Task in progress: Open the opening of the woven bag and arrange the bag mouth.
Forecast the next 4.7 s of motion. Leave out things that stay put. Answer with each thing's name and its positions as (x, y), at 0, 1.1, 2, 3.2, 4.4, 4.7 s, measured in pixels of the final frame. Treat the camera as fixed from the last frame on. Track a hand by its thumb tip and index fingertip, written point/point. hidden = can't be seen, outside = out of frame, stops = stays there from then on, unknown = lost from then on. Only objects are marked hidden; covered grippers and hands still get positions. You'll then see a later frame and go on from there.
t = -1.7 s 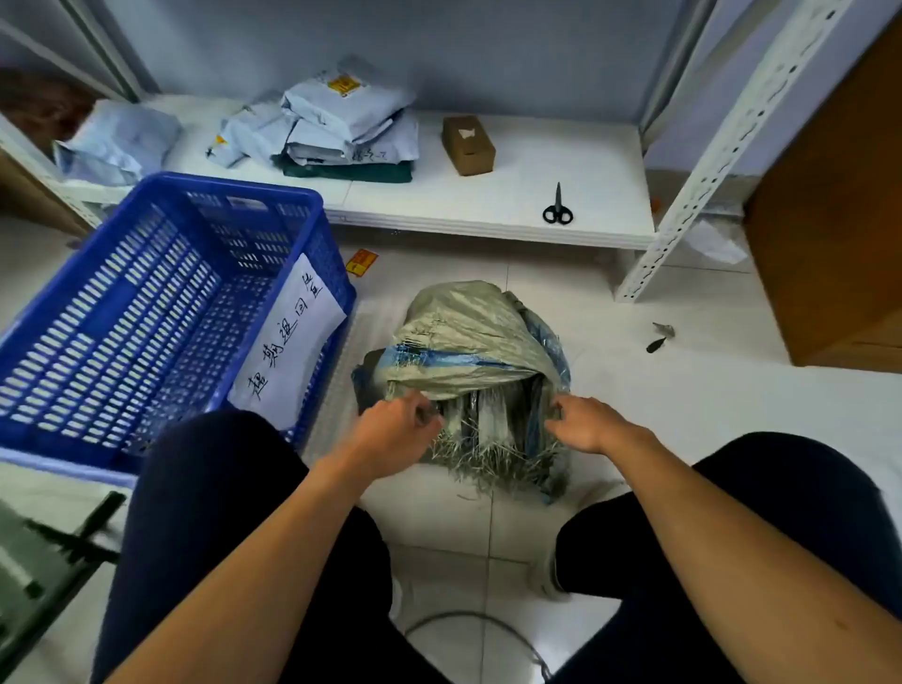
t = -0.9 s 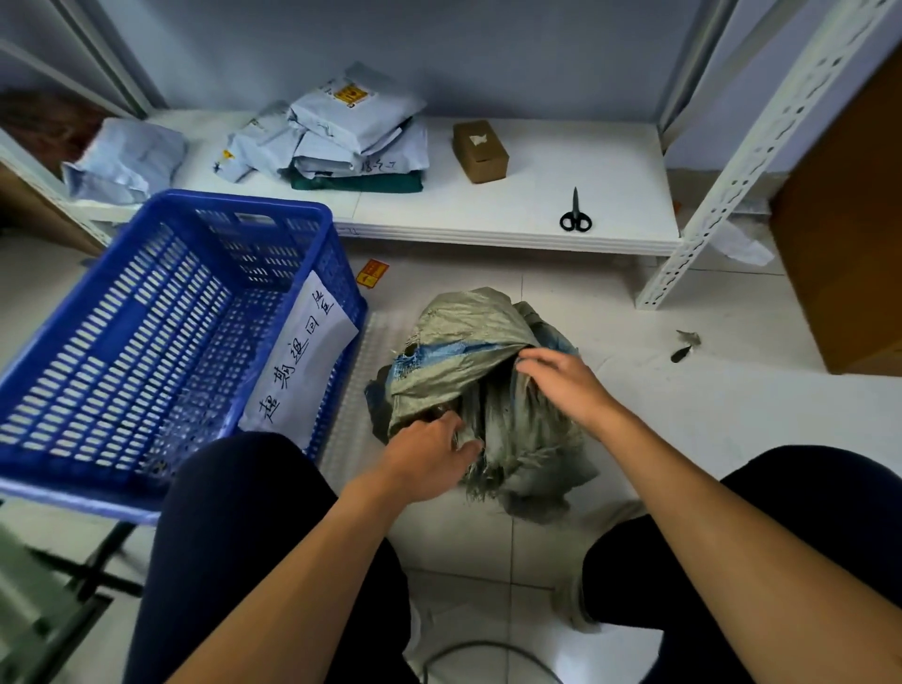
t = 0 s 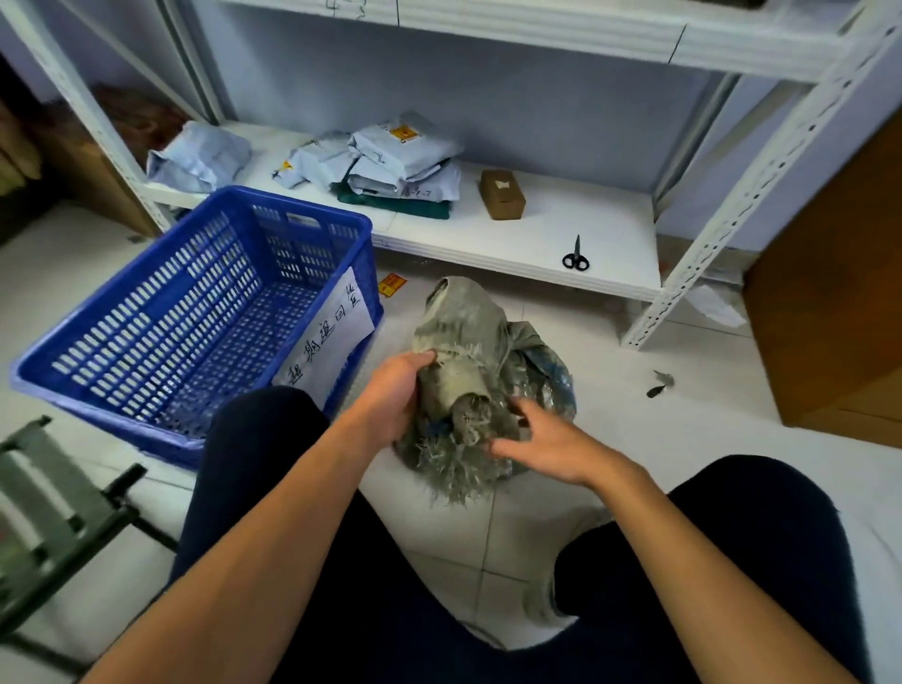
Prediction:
green woven bag: (476, 384) (478, 409) (491, 393) (507, 382) (496, 422) (465, 416)
left hand: (438, 357)/(450, 365) (488, 372)/(504, 292) (530, 183)/(485, 218) (487, 180)/(502, 206) (477, 174)/(472, 199) (456, 201)/(484, 163)
right hand: (481, 449)/(497, 401) (535, 412)/(531, 369) (519, 423)/(546, 389) (562, 420)/(584, 408) (484, 337)/(518, 300) (483, 357)/(504, 330)

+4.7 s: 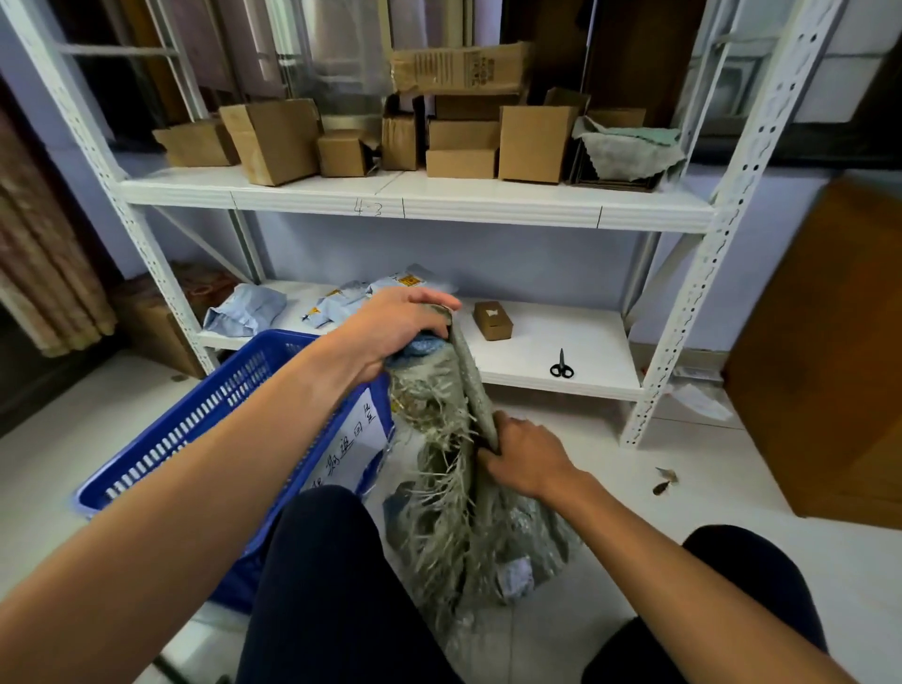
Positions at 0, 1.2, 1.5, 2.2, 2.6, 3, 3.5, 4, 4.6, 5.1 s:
green woven bag: (465, 494) (456, 451) (449, 461) (446, 467) (444, 469) (461, 458) (465, 457) (456, 467) (458, 424) (462, 431)
left hand: (446, 336)/(462, 313) (284, 318)/(280, 336) (284, 336)/(273, 337) (262, 334)/(270, 340) (273, 331)/(285, 329) (280, 349)/(295, 357) (272, 345)/(274, 363) (239, 383)/(247, 392) (257, 326)/(267, 318) (298, 344)/(297, 316)
right hand: (478, 448)/(494, 426) (600, 406)/(599, 413) (594, 401)/(601, 416) (555, 438)/(556, 448) (587, 459)/(592, 475) (620, 393)/(610, 393) (645, 385)/(633, 375) (682, 373)/(666, 375) (628, 334)/(625, 308) (613, 358)/(620, 312)

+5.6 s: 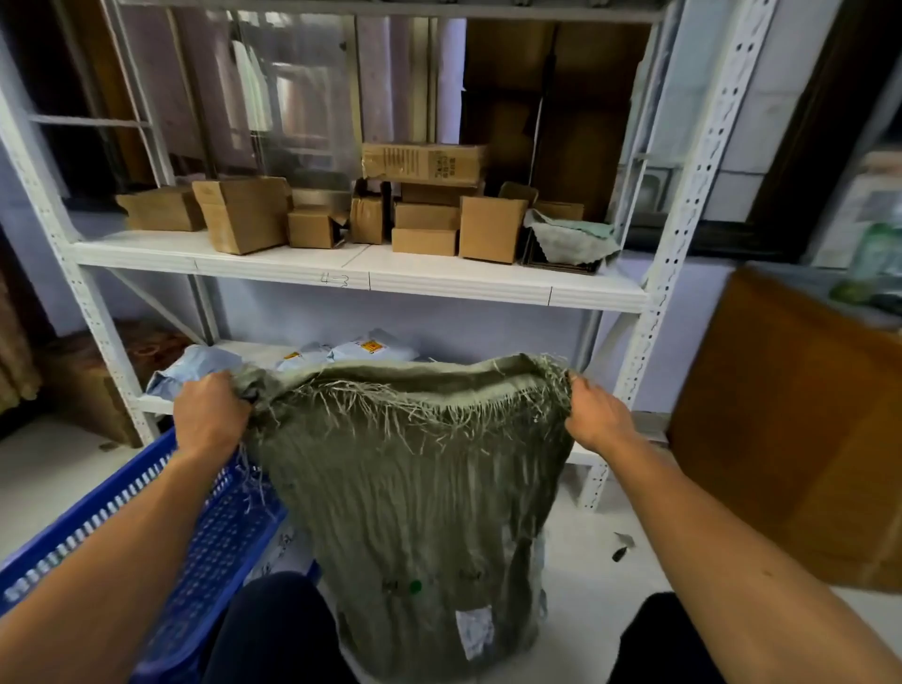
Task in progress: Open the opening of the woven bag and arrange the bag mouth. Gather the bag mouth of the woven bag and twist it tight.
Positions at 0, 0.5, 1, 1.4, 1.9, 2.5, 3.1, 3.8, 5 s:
green woven bag: (420, 505) (419, 516) (426, 521) (432, 519) (434, 517) (433, 516) (437, 516) (439, 505) (446, 529)
left hand: (221, 406)/(223, 404) (244, 402)/(231, 398) (256, 397)/(251, 402) (253, 391)/(269, 385) (278, 395)/(297, 385) (281, 396)/(273, 393) (292, 391)/(316, 397) (301, 405)/(310, 406) (322, 417)/(330, 436)
right hand: (578, 417)/(573, 374) (580, 406)/(588, 408) (591, 400)/(600, 414) (594, 403)/(603, 420) (586, 361)/(565, 377) (569, 403)/(580, 412) (577, 400)/(560, 401) (562, 412)/(559, 414) (564, 439)/(549, 459)

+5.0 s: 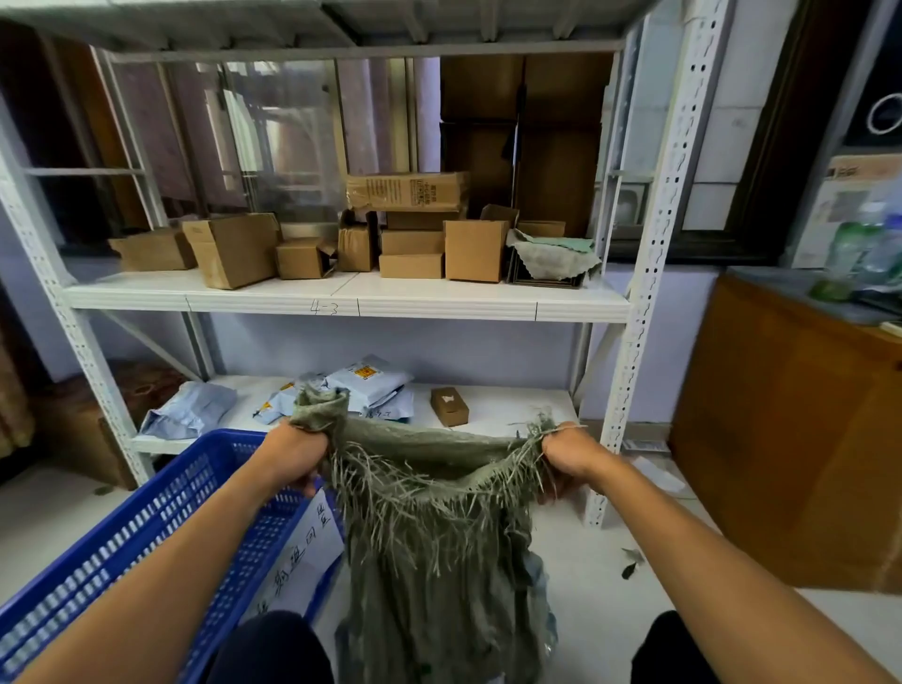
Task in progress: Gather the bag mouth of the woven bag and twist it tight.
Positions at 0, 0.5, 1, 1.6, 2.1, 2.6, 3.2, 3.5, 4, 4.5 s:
green woven bag: (440, 550) (439, 529) (439, 534) (438, 552) (435, 566) (432, 585) (437, 576) (439, 582) (438, 611) (436, 620)
left hand: (311, 443)/(320, 462) (329, 449)/(338, 445) (339, 432)/(315, 438) (338, 438)/(355, 439) (358, 436)/(350, 448) (363, 446)/(356, 452) (398, 472)/(407, 457) (395, 445)/(374, 470) (413, 466)/(403, 468) (414, 475)/(417, 475)
right hand: (554, 451)/(541, 472) (544, 452)/(530, 446) (534, 448)/(544, 454) (525, 425)/(507, 438) (502, 442)/(508, 446) (491, 451)/(495, 456) (480, 467)/(477, 466) (469, 464)/(480, 462) (478, 480)/(489, 496) (447, 477)/(438, 495)

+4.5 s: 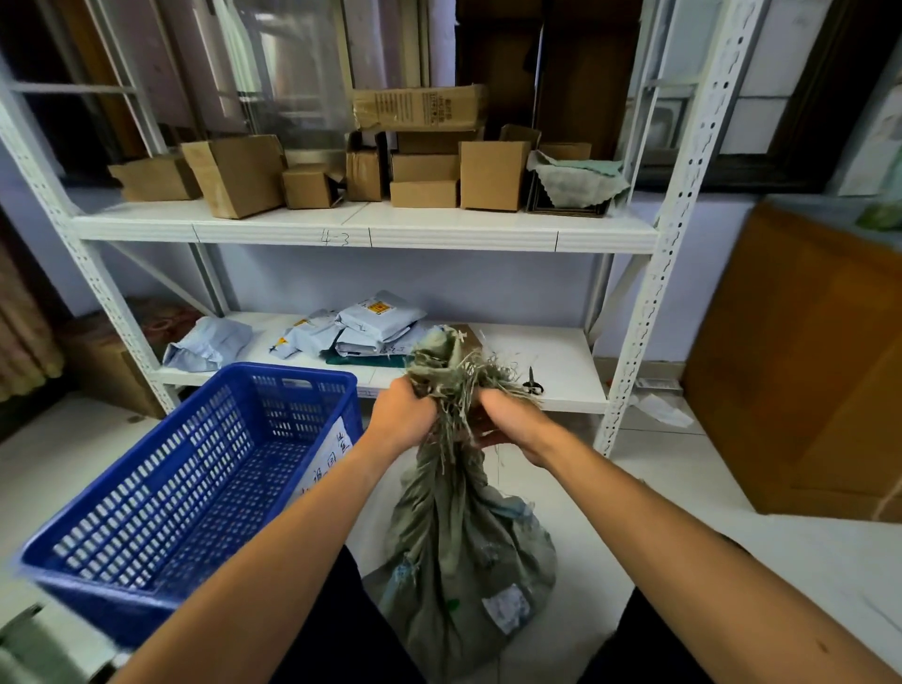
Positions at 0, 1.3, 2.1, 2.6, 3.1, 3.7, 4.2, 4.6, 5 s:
green woven bag: (455, 529) (471, 544) (469, 553) (472, 551) (480, 560) (484, 567) (471, 539) (462, 535) (469, 541)
left hand: (433, 399)/(435, 399) (466, 412)/(461, 393) (480, 414)/(475, 423) (463, 421)/(486, 413) (474, 409)/(499, 410) (488, 457)/(496, 447) (481, 434)/(494, 442) (433, 415)/(449, 407) (472, 526)/(471, 491)
right hand: (466, 401)/(456, 418) (477, 416)/(467, 418) (491, 415)/(481, 436) (468, 404)/(478, 395) (475, 401)/(468, 392) (445, 389)/(457, 376) (479, 517)/(469, 481) (447, 509)/(458, 511) (452, 466)/(460, 475)

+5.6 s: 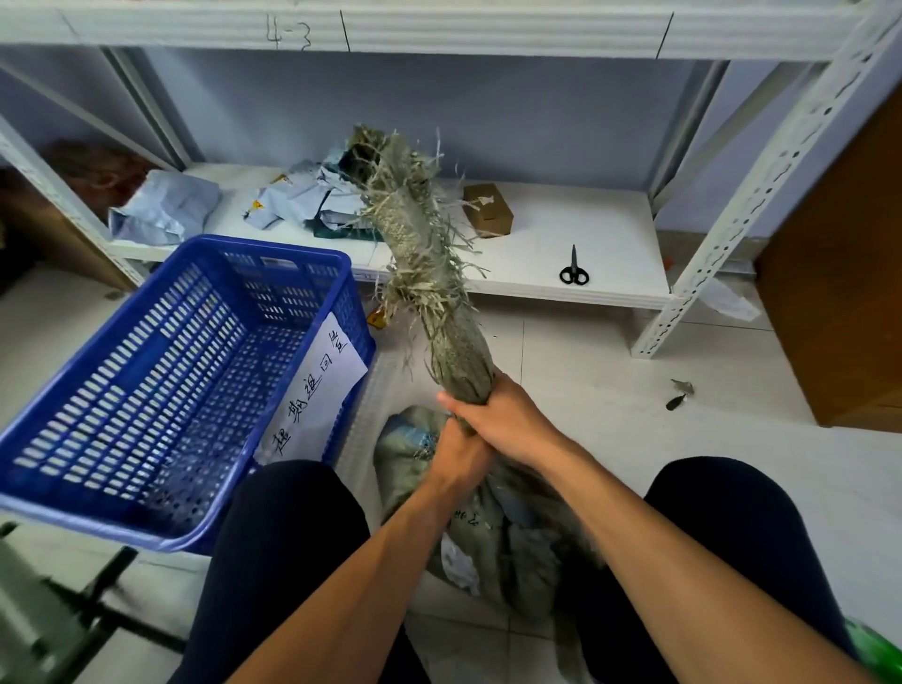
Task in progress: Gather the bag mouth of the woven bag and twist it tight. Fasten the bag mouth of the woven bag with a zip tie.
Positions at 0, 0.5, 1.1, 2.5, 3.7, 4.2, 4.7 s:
green woven bag: (486, 494) (485, 511) (488, 522) (484, 542) (469, 428) (460, 377) (465, 362)
left hand: (505, 405)/(500, 400) (464, 375)/(471, 392) (485, 380)/(474, 405) (467, 362)/(458, 391) (474, 330)/(503, 356) (462, 317)/(494, 340) (450, 300)/(483, 326)
right hand: (432, 395)/(456, 379) (458, 479)/(466, 378) (457, 468)/(459, 441) (462, 438)/(457, 441) (477, 367)/(471, 362) (532, 307)/(528, 317) (525, 281)/(529, 296)

